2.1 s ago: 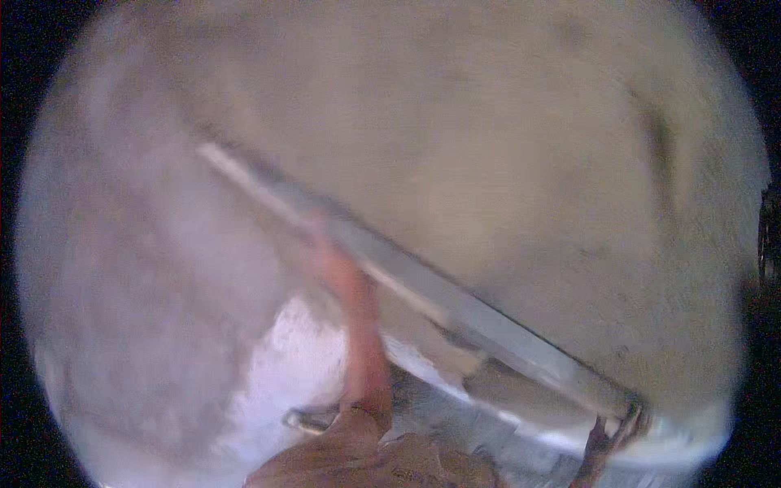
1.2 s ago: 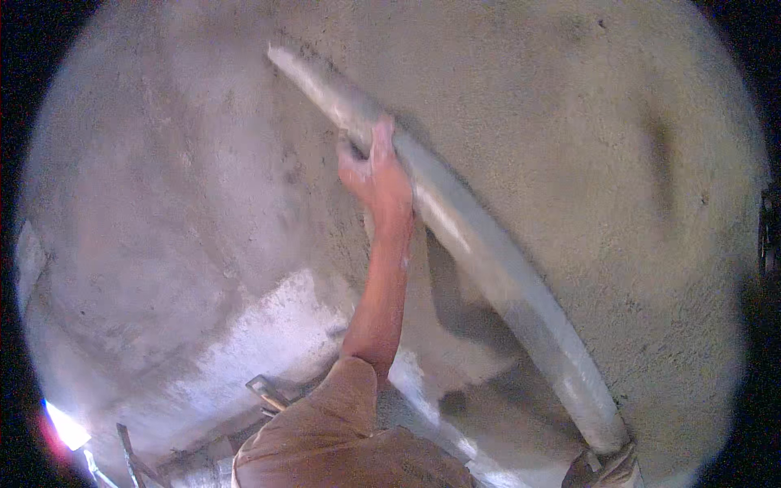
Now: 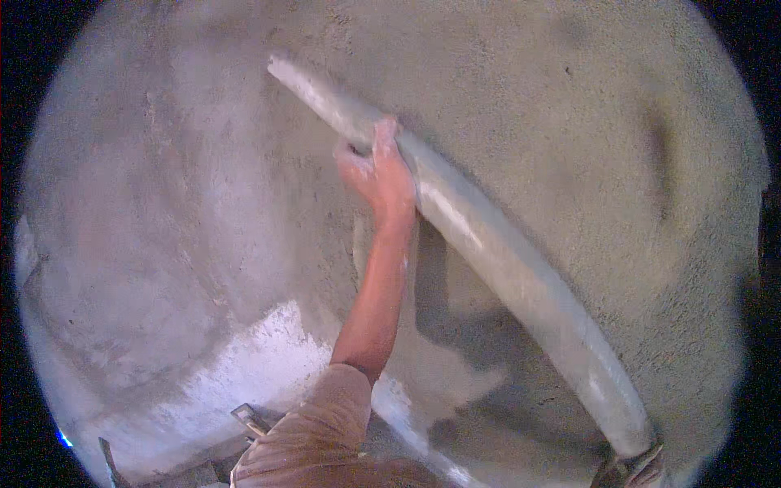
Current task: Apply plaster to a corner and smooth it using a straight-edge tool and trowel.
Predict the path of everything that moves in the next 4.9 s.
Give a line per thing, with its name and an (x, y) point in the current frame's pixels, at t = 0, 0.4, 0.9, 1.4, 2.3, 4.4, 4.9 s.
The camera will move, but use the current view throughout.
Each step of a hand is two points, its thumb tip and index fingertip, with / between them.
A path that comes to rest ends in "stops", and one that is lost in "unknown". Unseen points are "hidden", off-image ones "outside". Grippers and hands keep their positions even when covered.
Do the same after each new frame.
long metal straight-edge: (500, 254) (510, 200) (492, 203) (446, 328) (550, 228) (608, 66) outside
left hand: (390, 120)/(368, 136) (372, 61)/(337, 76) (368, 71)/(353, 83) (376, 257)/(355, 257) (412, 93)/(376, 113) outside outside
right hand: (619, 443)/(665, 438) (635, 426)/(683, 414) (622, 432)/(671, 421) (595, 466)/(631, 459) (666, 446)/(692, 440) (723, 313)/(758, 295) unknown

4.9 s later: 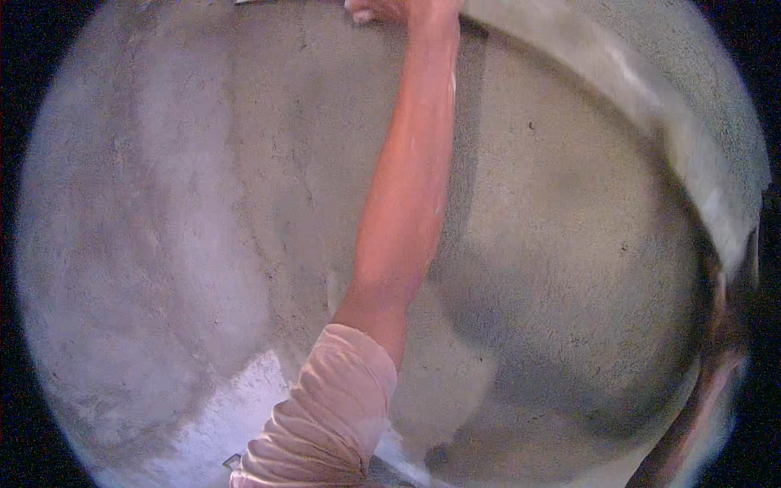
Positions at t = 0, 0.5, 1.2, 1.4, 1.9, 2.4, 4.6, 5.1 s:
long metal straight-edge: (598, 61) (571, 40) (559, 69) (560, 22) (545, 95) (633, 109) (704, 63) (671, 53)
left hand: outside outside outside outside outside/(337, 15) outside outside outside
right hand: (724, 263)/(755, 236) (703, 240)/(742, 212) (678, 262)/(718, 230) (688, 203)/(719, 158) (665, 297)/(713, 262) (704, 303)/(739, 285) unknown

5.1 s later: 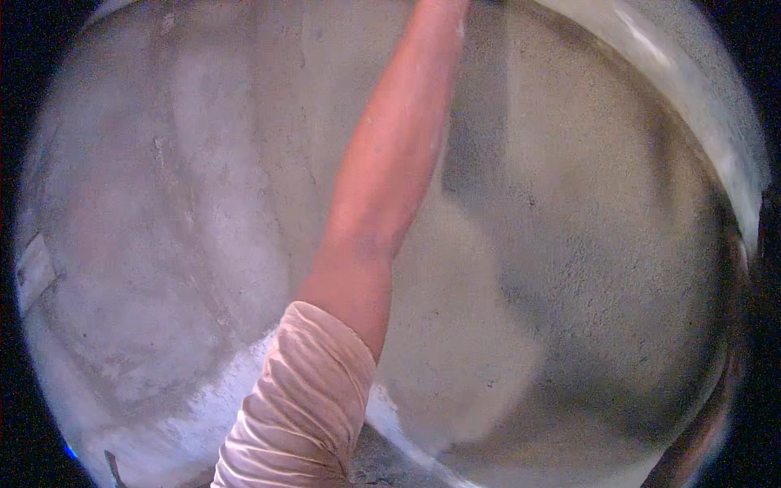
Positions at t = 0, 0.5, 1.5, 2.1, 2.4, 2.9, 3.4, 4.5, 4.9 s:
long metal straight-edge: (628, 37) (584, 2) (484, 153) (487, 53) (459, 118) (459, 228) (511, 54) (459, 196) (450, 242)
left hand: outside outside (378, 55)/(345, 72) outside/(309, 6) (352, 26)/(315, 48) (380, 129)/(351, 144) outside (371, 95)/(339, 110) (374, 144)/(337, 156)

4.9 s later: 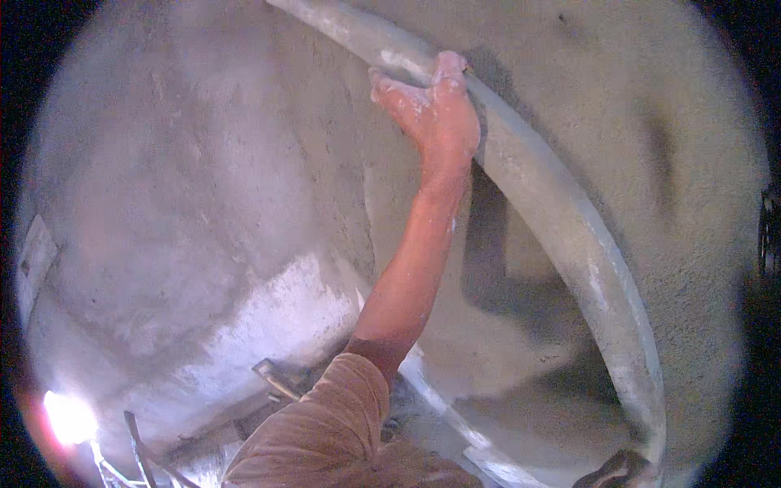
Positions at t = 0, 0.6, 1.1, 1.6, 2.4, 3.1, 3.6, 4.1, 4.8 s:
long metal straight-edge: (543, 201) (505, 263) (473, 332) (471, 379) (484, 451) (501, 477) (506, 447) (424, 392) (345, 380)
left hand: (448, 63)/(388, 75) (458, 171)/(416, 155) (448, 275)/(410, 266) (445, 332)/(423, 318) (438, 412)/(432, 410) (449, 443)/(452, 441) (415, 427)/(426, 425) (271, 470)/(269, 474) (278, 463)/(283, 464)
right hand: (615, 454)/(641, 439) (624, 434)/(597, 421) (583, 446)/(575, 437) (579, 457)/(570, 451) (590, 487)/(587, 486) outside/(631, 487) (534, 453)/(562, 442) (435, 368)/(467, 372) (357, 348)/(380, 336)

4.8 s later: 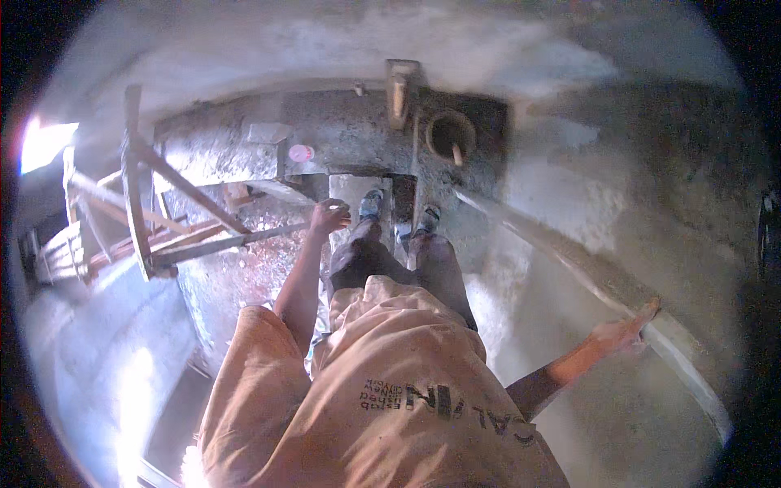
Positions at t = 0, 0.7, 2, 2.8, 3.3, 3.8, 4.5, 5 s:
long metal straight-edge: (586, 268) (555, 140) (317, 127) stops
pointed trowel with wooden handle: (456, 151) (456, 151) (456, 151) (460, 156) (477, 180) (485, 189) (502, 166) (496, 149)
left hand: (344, 204)/(344, 203) (352, 309)/(348, 310) (312, 288)/(314, 291) (402, 218)/(401, 215) (401, 152)/(402, 147) (425, 133)/(421, 131) (408, 132)/(402, 129) (406, 132)/(403, 127)
right hand: (642, 303)/(648, 302) (620, 99)/(648, 115) (455, 225)/(469, 220) (449, 155)/(456, 153) (474, 202)/(481, 200) (480, 205)/(485, 206) (492, 172)/(494, 174) (493, 156)/(496, 156)

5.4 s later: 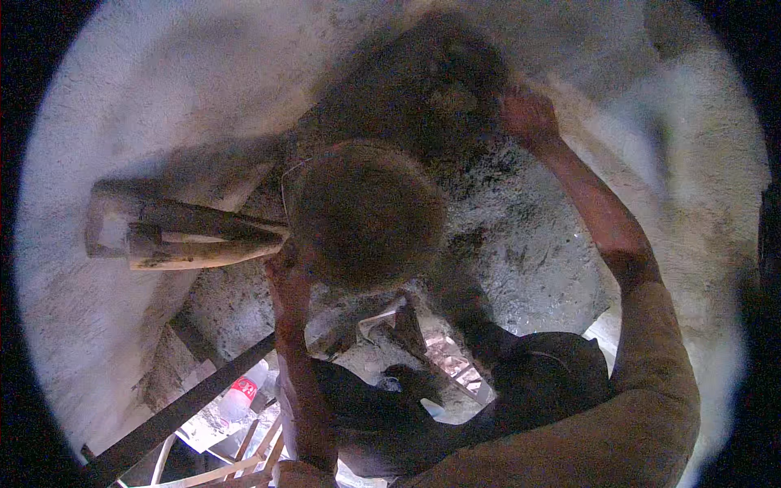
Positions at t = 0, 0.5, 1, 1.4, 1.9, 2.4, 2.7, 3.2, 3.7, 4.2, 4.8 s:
round mortar bucket: (365, 213) (384, 206) (377, 220) (363, 257) (307, 399) (314, 384) (296, 390) (271, 390) (319, 339) (299, 329) (304, 345)
pointed trowel with wooden handle: (470, 95) (462, 94) (472, 75) (471, 97) (380, 151) (433, 193) (319, 223) (342, 146) (363, 90) (378, 88) (343, 150)
left hand: (308, 244)/(307, 230) (310, 243)/(312, 230) (328, 235)/(319, 225) (337, 276)/(336, 263) (307, 352)/(299, 344) (306, 345)/(291, 334) (301, 347)/(288, 334) (307, 350)/(291, 340) (306, 339)/(295, 330) (298, 343)/(291, 339) (312, 343)/(296, 329)
right hand: (506, 120)/(506, 103) (471, 102)/(478, 95) (494, 88)/(496, 79) (480, 118)/(487, 108) (386, 169)/(394, 168) (456, 187)/(444, 184) (368, 209)/(375, 208) (369, 136)/(375, 145) (377, 81)/(363, 94) (407, 80)/(389, 83) (363, 123)/(368, 133)

